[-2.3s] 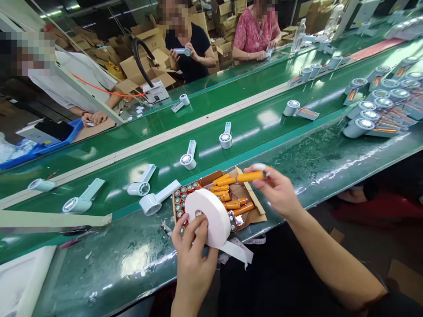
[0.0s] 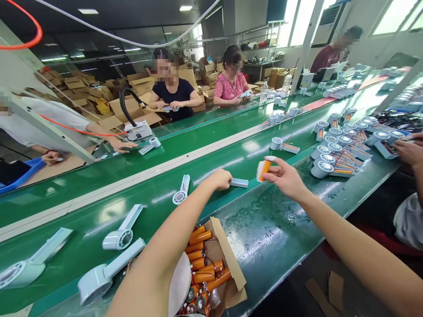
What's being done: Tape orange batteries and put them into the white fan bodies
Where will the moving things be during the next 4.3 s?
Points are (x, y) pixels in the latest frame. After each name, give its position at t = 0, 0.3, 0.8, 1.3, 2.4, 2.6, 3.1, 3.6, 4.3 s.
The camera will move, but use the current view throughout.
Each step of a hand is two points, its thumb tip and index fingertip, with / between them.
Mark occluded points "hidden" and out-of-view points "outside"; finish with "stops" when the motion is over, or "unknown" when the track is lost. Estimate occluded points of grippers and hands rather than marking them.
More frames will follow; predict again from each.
white tape roll: (178, 282) (178, 282) (178, 282) (178, 282) outside outside (173, 309) (180, 302) (183, 304)
orange battery: (265, 170) (244, 170) (247, 176) hidden (274, 162) stops
white fan body: hidden (236, 181) (238, 177) (240, 176) (263, 163) stops
right hand: (262, 177)/(263, 161) (243, 177)/(239, 167) (249, 179)/(242, 173) (243, 182)/(242, 179) outside (203, 301)/(209, 289) (208, 241)/(202, 240) (218, 280)/(215, 245) (216, 291)/(217, 264)

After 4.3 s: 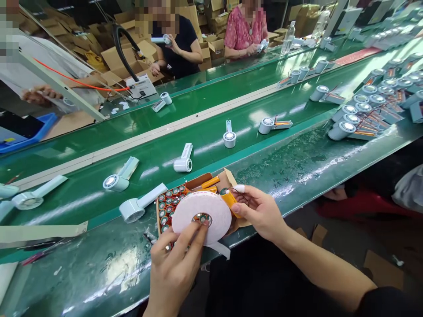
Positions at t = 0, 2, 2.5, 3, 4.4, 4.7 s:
white tape roll: (202, 218) (162, 217) (162, 217) (162, 217) (171, 238) (185, 232)
orange battery: (230, 202) (277, 129) (254, 139) hidden (255, 141) (255, 141)
white fan body: (229, 137) (248, 144) (247, 142) (245, 143) (248, 135) (248, 135)
left hand: (197, 238)/(209, 224) (245, 147)/(240, 145) (249, 138)/(245, 136) (254, 133)/(250, 130) (185, 249)/(178, 236) (181, 253)/(188, 238)
right hand: (231, 208)/(230, 193) (269, 139)/(271, 127) (253, 147)/(250, 140) (247, 151)/(247, 147) (222, 211)/(220, 209) (228, 193)/(222, 187)

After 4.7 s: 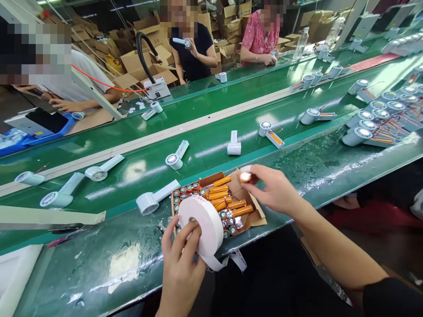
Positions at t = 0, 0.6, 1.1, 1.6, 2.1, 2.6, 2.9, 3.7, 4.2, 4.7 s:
white tape roll: (200, 225) (208, 227) (223, 218) (233, 215) (242, 220) (258, 252) (191, 206) hidden hidden hidden
orange battery: (248, 178) (242, 214) (264, 194) (287, 188) (299, 192) (322, 176) (354, 149) (325, 152) (330, 147) (325, 146)
white fan body: (234, 145) (234, 145) (234, 145) (234, 145) (234, 145) (234, 145) (234, 145) (262, 119) (267, 122) (268, 134)
left hand: (196, 244)/(204, 229) (200, 245)/(214, 229) (219, 244)/(234, 229) (239, 237)/(244, 220) (256, 241)/(253, 222) (254, 262)/(251, 239) (194, 218)/(189, 197) (257, 133)/(257, 129) (252, 133)/(258, 130) (257, 137)/(259, 137)
right hand: (243, 189)/(238, 183) (246, 228)/(238, 199) (255, 218)/(244, 200) (270, 201)/(274, 188) (281, 200)/(283, 196) (319, 177)/(319, 172) (345, 149)/(352, 141) (308, 159)/(310, 152) (304, 157)/(306, 148) (306, 153)/(307, 144)

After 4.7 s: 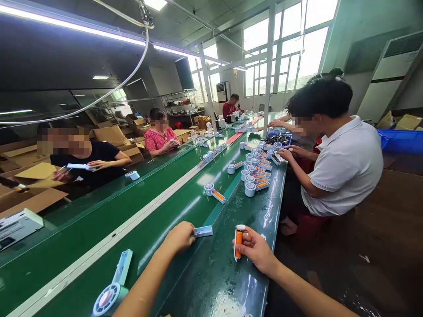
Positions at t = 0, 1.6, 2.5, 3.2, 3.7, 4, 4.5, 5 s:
orange battery: (239, 242) (195, 225) (214, 201) stops
orange battery: hidden hidden hidden hidden outside outside outside (247, 247)
white fan body: (198, 232) (185, 230) (204, 205) stops
right hand: (235, 243)/(234, 227) (194, 228)/(191, 221) outside outside outside outside outside (249, 248)/(252, 224)

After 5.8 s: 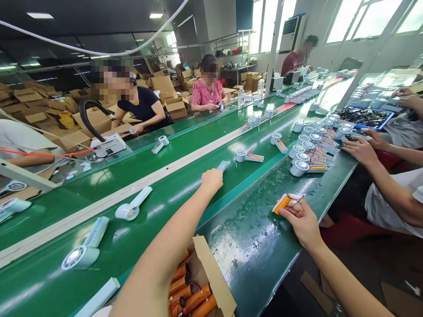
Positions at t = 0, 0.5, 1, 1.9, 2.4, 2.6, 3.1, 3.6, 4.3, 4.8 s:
white tape roll: (102, 313) (102, 313) (102, 313) (102, 313) outside outside outside outside outside outside
orange battery: (282, 204) (231, 193) (225, 201) hidden hidden (238, 199) stops
orange battery: hidden hidden hidden hidden hidden hidden hidden hidden outside (288, 244)
white fan body: (221, 168) hidden hidden (222, 195) (224, 192) (228, 209) stops
right hand: (282, 210)/(288, 197) (231, 200)/(227, 188) (229, 205)/(223, 200) (225, 200)/(226, 195) (232, 188)/(230, 184) (197, 237)/(201, 234) outside outside outside (283, 221)/(285, 208)

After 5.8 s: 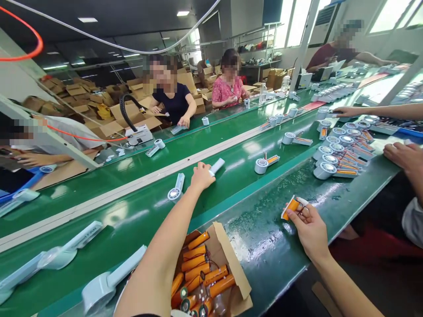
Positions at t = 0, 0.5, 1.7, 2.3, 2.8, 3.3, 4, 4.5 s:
white tape roll: (177, 314) (177, 314) (177, 314) (145, 301) (154, 308) outside outside outside
orange battery: (290, 209) (288, 209) hidden hidden (232, 206) stops
orange battery: hidden hidden hidden hidden hidden hidden (238, 279) (241, 297)
white fan body: (213, 169) (221, 179) (234, 186) (237, 181) (222, 199) stops
left hand: (213, 178)/(210, 168) (221, 184)/(219, 179) (240, 180)/(236, 177) outside/(194, 303) outside outside outside outside
right hand: (286, 210)/(294, 199) (285, 210)/(290, 198) (237, 191)/(237, 186) (243, 189)/(241, 186) (199, 272)/(205, 258) outside (241, 264)/(227, 257) (237, 309)/(231, 268)

